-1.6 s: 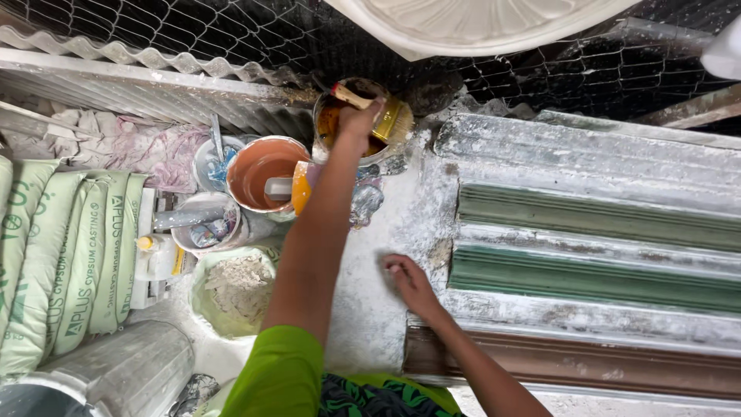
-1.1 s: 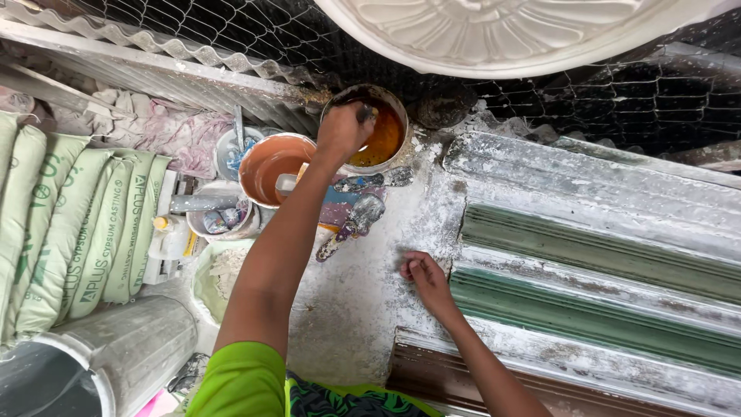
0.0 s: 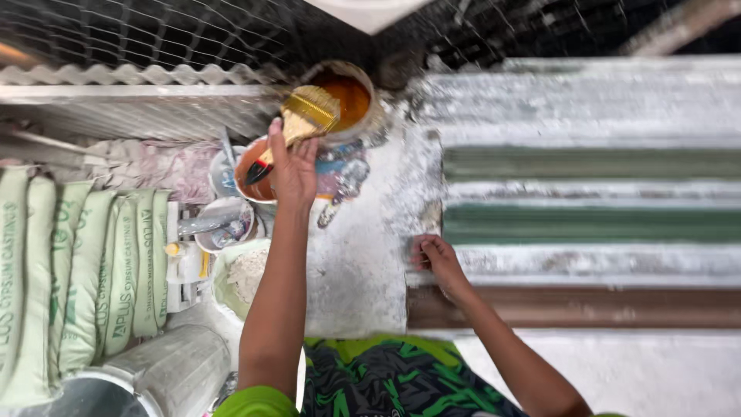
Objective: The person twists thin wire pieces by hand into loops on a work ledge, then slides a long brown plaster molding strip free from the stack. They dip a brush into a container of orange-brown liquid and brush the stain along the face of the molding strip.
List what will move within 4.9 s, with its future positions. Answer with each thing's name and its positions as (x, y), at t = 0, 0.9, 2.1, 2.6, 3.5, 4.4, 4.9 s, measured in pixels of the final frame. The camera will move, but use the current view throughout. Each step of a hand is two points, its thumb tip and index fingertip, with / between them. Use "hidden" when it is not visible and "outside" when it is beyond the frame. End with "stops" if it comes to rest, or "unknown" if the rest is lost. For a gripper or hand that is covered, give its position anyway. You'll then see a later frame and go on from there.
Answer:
wide wooden-handled paintbrush: (299, 125) (496, 354) outside outside outside outside outside
left hand: (273, 124)/(281, 110) (474, 384)/(492, 388) outside outside outside outside outside
right hand: (420, 235)/(409, 233) (505, 394)/(500, 379) outside outside outside outside outside

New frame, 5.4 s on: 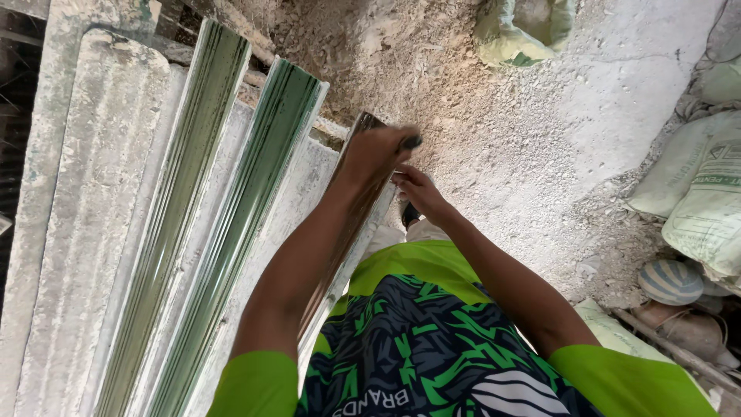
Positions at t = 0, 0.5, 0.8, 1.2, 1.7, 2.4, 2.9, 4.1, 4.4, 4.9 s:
wide wooden-handled paintbrush: (405, 144) (379, 185) (338, 266) (304, 335) outside outside outside outside outside outside
left hand: (423, 143)/(429, 128) (395, 192)/(403, 170) (342, 262)/(354, 249) (297, 333)/(306, 331) outside outside outside outside outside outside
right hand: (388, 171)/(378, 155) (403, 185)/(395, 174) (406, 205)/(398, 193) (350, 260)/(344, 259) outside outside outside outside outside outside

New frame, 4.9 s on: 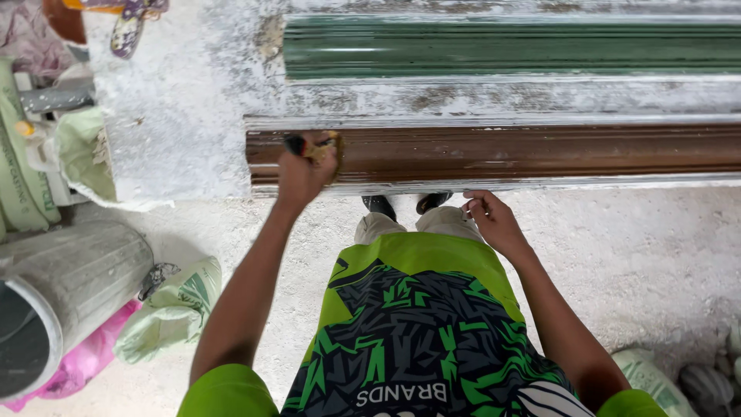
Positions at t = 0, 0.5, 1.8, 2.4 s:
wide wooden-handled paintbrush: (315, 147) (474, 147) outside outside
left hand: (332, 150)/(323, 144) (486, 153)/(480, 136) outside outside
right hand: (469, 200)/(462, 195) (510, 218)/(503, 211) outside outside

